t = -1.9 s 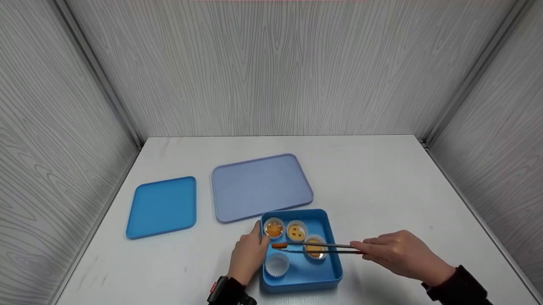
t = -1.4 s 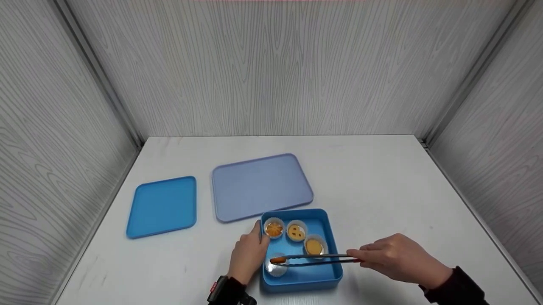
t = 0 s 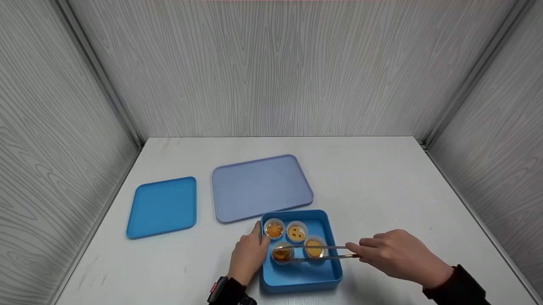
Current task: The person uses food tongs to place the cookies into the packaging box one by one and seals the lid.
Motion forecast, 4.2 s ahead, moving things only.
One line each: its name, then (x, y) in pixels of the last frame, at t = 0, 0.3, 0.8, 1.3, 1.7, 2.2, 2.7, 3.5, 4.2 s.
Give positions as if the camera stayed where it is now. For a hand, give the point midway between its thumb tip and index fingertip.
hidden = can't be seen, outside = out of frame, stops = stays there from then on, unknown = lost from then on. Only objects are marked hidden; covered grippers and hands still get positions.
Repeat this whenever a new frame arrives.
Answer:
metal tongs with red handles: (338, 252) (340, 253) (349, 251) (362, 234) (372, 216) (371, 207) (373, 213) (361, 220) (356, 223)
right hand: (350, 251) (353, 251) (360, 249) (374, 233) (383, 220) (378, 212) (374, 220) (364, 225) (352, 225)

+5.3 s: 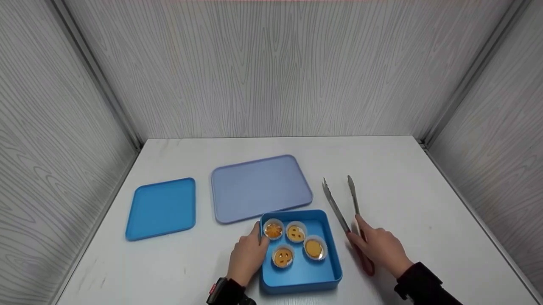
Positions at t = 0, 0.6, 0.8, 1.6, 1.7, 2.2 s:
left hand: (259, 226) (260, 225) (257, 222) (192, 205) (189, 208) (186, 222)
right hand: (349, 222) (359, 215) (359, 213) (352, 216) (347, 219) (329, 237)

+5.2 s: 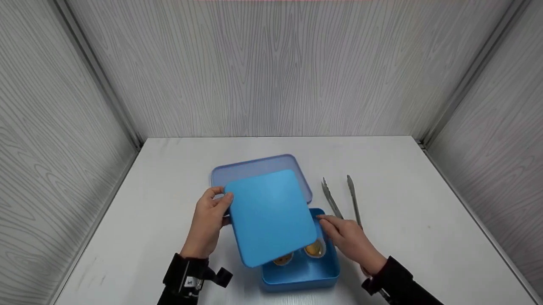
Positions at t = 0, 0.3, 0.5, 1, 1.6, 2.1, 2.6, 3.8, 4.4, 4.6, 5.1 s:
blue square box lid: (271, 217) (280, 227) (284, 230) (291, 234) (298, 241) stops
left hand: (227, 188) (237, 194) (240, 197) (250, 201) (256, 209) (257, 211) (258, 212) (260, 209) (261, 211) (261, 210) (282, 241)
right hand: (314, 217) (311, 212) (312, 213) (319, 218) (324, 223) (322, 225) (322, 228) (310, 259) (304, 269) (304, 267) (311, 243)

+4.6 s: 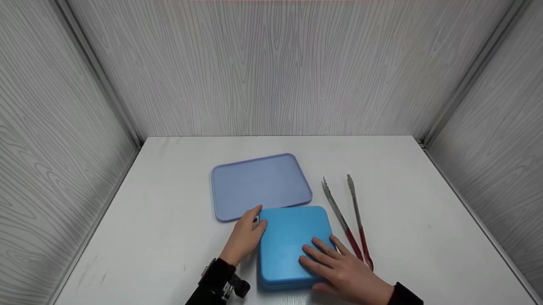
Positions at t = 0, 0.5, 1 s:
left hand: (261, 208) (283, 239) (282, 242)
right hand: (304, 266) (311, 242) (310, 243)

